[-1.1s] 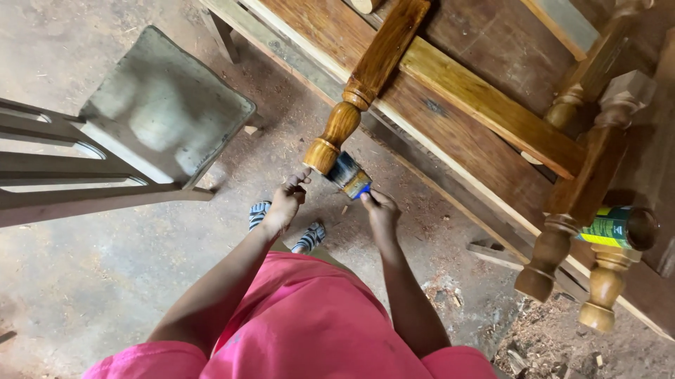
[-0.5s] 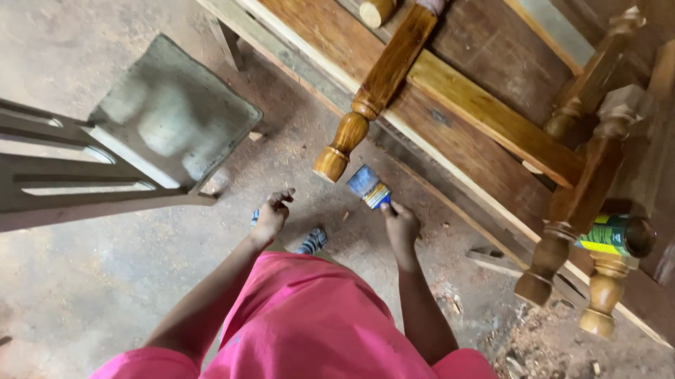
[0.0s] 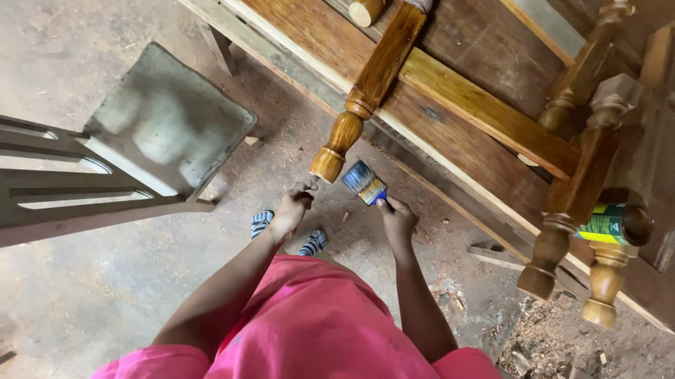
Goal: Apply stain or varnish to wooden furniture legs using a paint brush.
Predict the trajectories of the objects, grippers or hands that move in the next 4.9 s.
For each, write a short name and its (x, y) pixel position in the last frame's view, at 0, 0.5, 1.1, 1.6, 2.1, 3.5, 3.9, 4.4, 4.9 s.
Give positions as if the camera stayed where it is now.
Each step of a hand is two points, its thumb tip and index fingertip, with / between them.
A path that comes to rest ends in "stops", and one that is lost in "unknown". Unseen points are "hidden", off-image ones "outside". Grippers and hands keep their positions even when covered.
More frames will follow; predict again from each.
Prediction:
paint brush with blue and yellow handle: (373, 192) (355, 192) (355, 188) (417, 230) (468, 290) (663, 238) (627, 224) (650, 233) (656, 239)
left hand: (309, 200)/(319, 181) (308, 202)/(314, 176) (302, 202)/(310, 181) (305, 197)/(306, 169) (300, 199)/(300, 163) (327, 300)/(324, 289) (353, 304)/(348, 290) stops
right hand: (377, 199)/(384, 195) (357, 199)/(363, 196) (359, 194)/(365, 192) (415, 251)/(414, 242) (473, 311)/(469, 299) outside (627, 223)/(637, 222) (661, 232)/(670, 235) (673, 245)/outside

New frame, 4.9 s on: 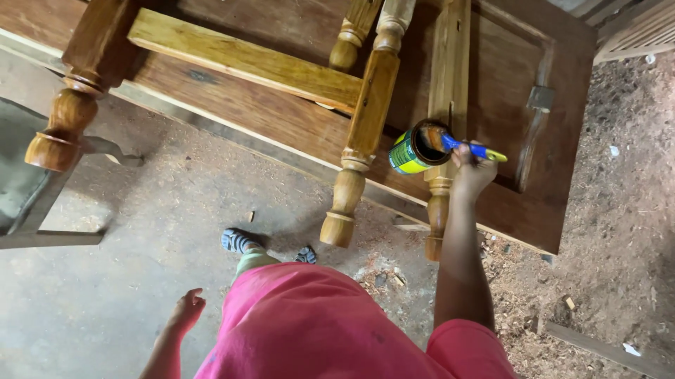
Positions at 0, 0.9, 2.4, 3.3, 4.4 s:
paint brush with blue and yellow handle: (450, 143) (449, 148) (457, 148) (452, 124) (466, 135)
left hand: (204, 299)/(203, 288) (207, 301)/(204, 290) (209, 301)/(205, 290) (204, 297)/(205, 285) (190, 240)/(177, 228)
right hand: (465, 144)/(472, 144) (469, 155)/(474, 157) (477, 160)/(475, 164) (458, 116)/(472, 119) (480, 134)/(492, 129)

